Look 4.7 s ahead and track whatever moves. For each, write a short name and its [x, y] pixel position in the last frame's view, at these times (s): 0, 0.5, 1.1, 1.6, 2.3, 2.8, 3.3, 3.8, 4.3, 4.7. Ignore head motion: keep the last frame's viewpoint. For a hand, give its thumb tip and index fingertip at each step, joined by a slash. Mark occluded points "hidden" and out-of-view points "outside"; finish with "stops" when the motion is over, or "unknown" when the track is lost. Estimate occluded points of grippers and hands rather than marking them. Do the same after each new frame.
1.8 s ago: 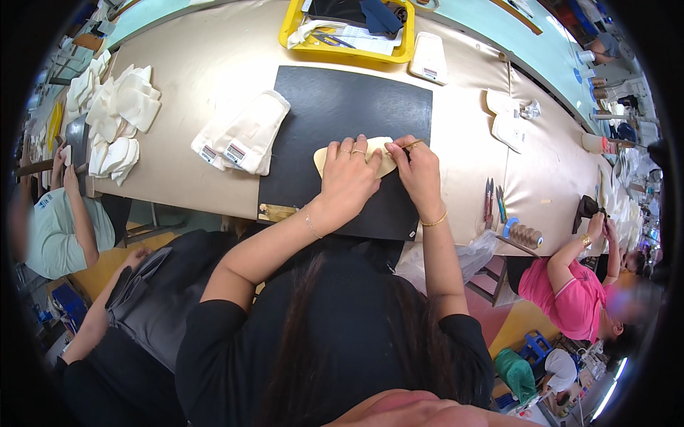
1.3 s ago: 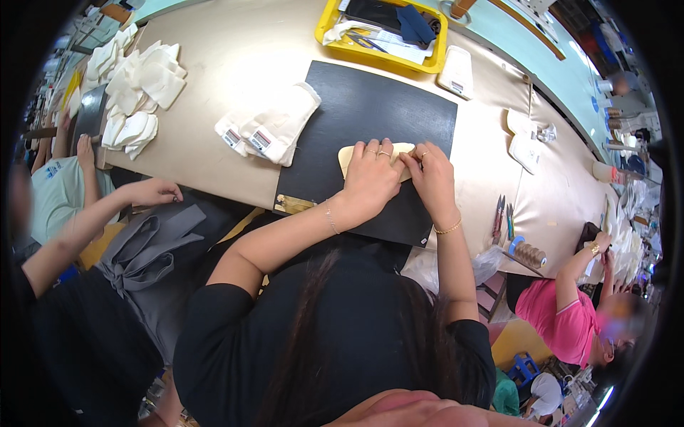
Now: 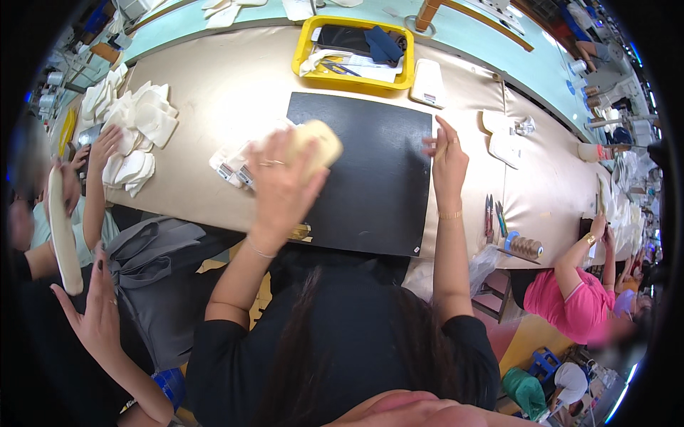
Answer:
pale yellow marking template: [310, 147] [374, 195] [383, 197] [372, 193] [364, 195] [354, 184] [363, 180] [365, 179] [357, 184] [360, 184]
thin gold marking pen: hidden hidden hidden [414, 177] [429, 186] [417, 195] [414, 194] [403, 201] [413, 208] [416, 212]
cream shoe tongue with label: [327, 161] [275, 156] stops
cream shoe tongue with label: [427, 82] [430, 80] [431, 128] [389, 175] [386, 189] [375, 180] [377, 178] [380, 178] stops
left hand: [322, 178]/[316, 145] [383, 217]/[386, 190] [392, 226]/[395, 199] [383, 223]/[383, 196] [374, 221]/[373, 194] [364, 211]/[368, 182] [374, 208]/[372, 182] [369, 207]/[373, 181] stops
right hand: [436, 129]/[434, 121] [421, 77]/[447, 63] [456, 115]/[462, 104] [403, 167]/[406, 166] [414, 176]/[410, 172] [405, 184]/[401, 177] [401, 183]/[399, 177] [402, 183]/[398, 175] [410, 186]/[404, 176] [413, 185]/[404, 176]

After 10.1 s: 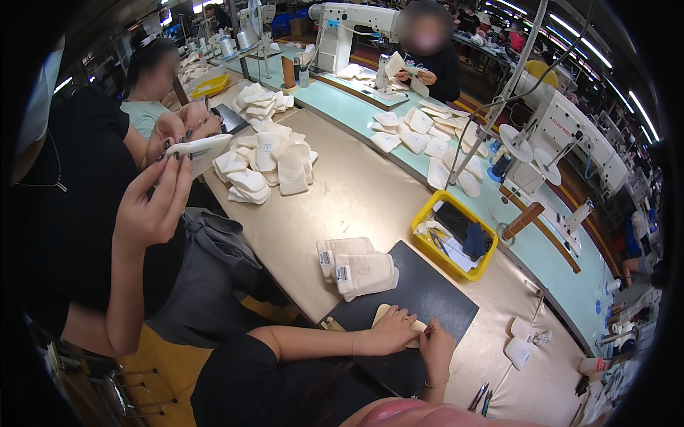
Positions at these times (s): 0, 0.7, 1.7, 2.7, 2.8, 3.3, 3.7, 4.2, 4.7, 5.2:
pale yellow marking template: [404, 325] [404, 324] [405, 325] [407, 328] [406, 329] [404, 329] [387, 290] [375, 272] [376, 274] [395, 298]
thin gold marking pen: [430, 331] [423, 334] [431, 332] [433, 339] [434, 339] [445, 345] [460, 347] hidden hidden hidden
cream shoe tongue with label: hidden hidden hidden hidden hidden hidden [386, 300] [375, 278] [376, 280] [365, 280]
cream shoe tongue with label: [519, 352] [519, 352] [519, 352] [519, 352] [519, 352] [519, 352] [519, 352] [519, 352] [516, 350] [501, 356]
left hand: [401, 347]/[413, 332] [401, 346]/[412, 332] [399, 347]/[413, 331] [398, 350]/[415, 335] [399, 351]/[416, 335] [398, 349]/[418, 330] [386, 310]/[402, 288] [376, 294]/[386, 274] [376, 298]/[386, 277] [387, 321]/[405, 301]
right hand: [420, 332]/[428, 333] [420, 333]/[427, 335] [419, 331]/[427, 335] [420, 335]/[427, 338] [420, 335]/[427, 338] [434, 337]/[437, 336] [448, 339]/[448, 339] [482, 342]/[482, 333] [510, 334]/[524, 336] [493, 344]/[508, 344]

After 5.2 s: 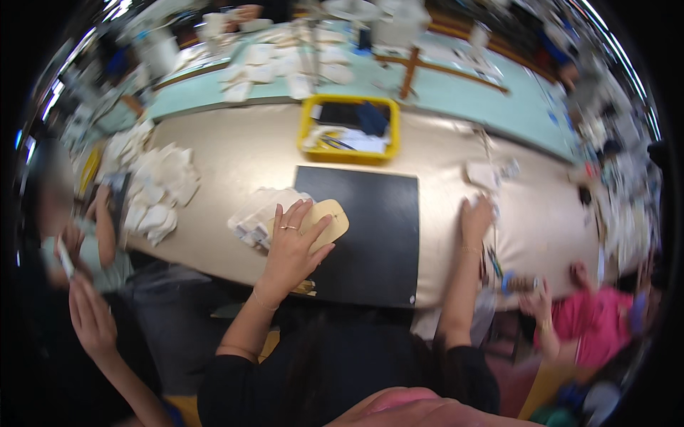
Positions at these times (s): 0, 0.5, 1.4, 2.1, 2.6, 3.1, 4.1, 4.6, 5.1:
pale yellow marking template: [321, 224] [366, 258] [363, 252] [363, 251] [361, 247] [359, 246] [359, 246] [363, 254] [310, 219]
thin gold marking pen: hidden hidden [416, 268] [414, 250] [396, 243] hidden hidden [411, 241] [424, 238]
cream shoe tongue with label: [481, 208] [450, 216] [386, 244] [387, 243] hidden hidden hidden [383, 246] [317, 226]
left hand: [331, 249]/[331, 220] [369, 284]/[379, 255] [361, 269]/[372, 246] [367, 269]/[375, 245] [366, 269]/[374, 245] [361, 267]/[368, 244] [362, 268]/[368, 248] [369, 273]/[374, 248] [324, 235]/[319, 208]
right hand: [465, 202]/[481, 194] [462, 214]/[469, 207] [404, 249]/[402, 242] [401, 241]/[399, 237] [384, 245]/[383, 244] [372, 245]/[377, 243] [376, 243]/[381, 241] [394, 236]/[401, 250] [414, 227]/[408, 227]

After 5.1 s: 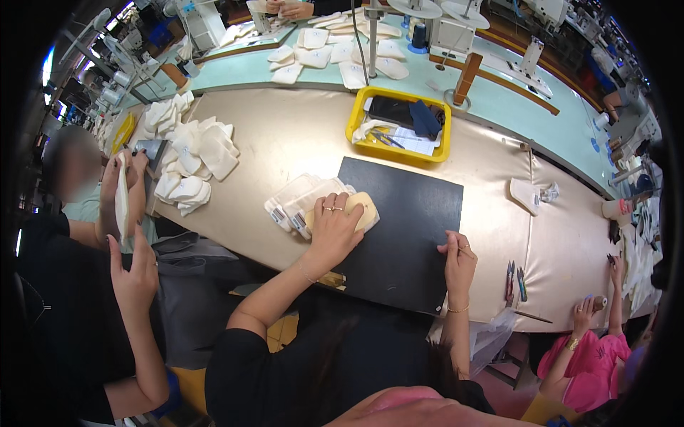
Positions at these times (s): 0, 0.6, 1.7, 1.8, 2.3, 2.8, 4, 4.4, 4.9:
pale yellow marking template: [351, 212] [406, 258] [411, 265] [411, 267] [415, 252] [324, 46] hidden hidden hidden
thin gold marking pen: [460, 248] hidden [442, 233] [441, 234] [443, 230] [448, 211] [451, 224] [461, 216] [460, 237]
cream shoe tongue with label: [525, 195] [525, 195] [444, 182] [443, 181] [443, 181] [440, 177] [444, 180] [449, 177] [434, 184]
left hand: [362, 230]/[362, 203] [410, 280]/[419, 256] [417, 286]/[424, 261] [418, 288]/[424, 263] [422, 272]/[419, 226] [312, 54]/[310, 49] [322, 9]/[323, 10] [371, 5]/[375, 5] [427, 211]/[429, 227]
right hand: [452, 236]/[446, 235] [465, 220]/[469, 208] [438, 214]/[436, 201] [436, 216]/[433, 205] [437, 214]/[436, 205] [436, 207]/[436, 199] [442, 211]/[441, 201] [451, 201]/[452, 194] [455, 213]/[459, 203]

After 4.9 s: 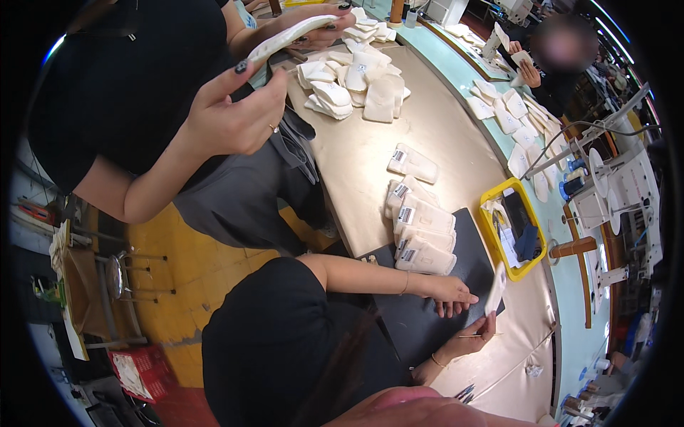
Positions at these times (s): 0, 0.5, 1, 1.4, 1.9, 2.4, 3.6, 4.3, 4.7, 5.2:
thin gold marking pen: [469, 336] [456, 329] [451, 326] [454, 327] [455, 326] [451, 328] [451, 325] [457, 330] [458, 329] [468, 330]
cream shoe tongue with label: [496, 288] [488, 284] [482, 283] [483, 284] [488, 290] [485, 306] [489, 307] [493, 302] [488, 298] [479, 288]
left hand: [475, 300]/[461, 310] [462, 290]/[463, 290] [460, 291]/[456, 294] [458, 291]/[457, 296] [459, 293]/[457, 297] [455, 298]/[458, 299] [452, 306]/[456, 305] [448, 308]/[456, 310] [465, 268]/[474, 263] [471, 178]/[457, 166]
right hand: [483, 319]/[492, 316] [464, 312]/[479, 309] [462, 304]/[460, 303] [462, 307]/[461, 305] [456, 308]/[458, 310] [458, 305]/[458, 304] [462, 306]/[462, 304] [468, 312]/[469, 311] [463, 312]/[465, 316] [467, 314]/[473, 318]

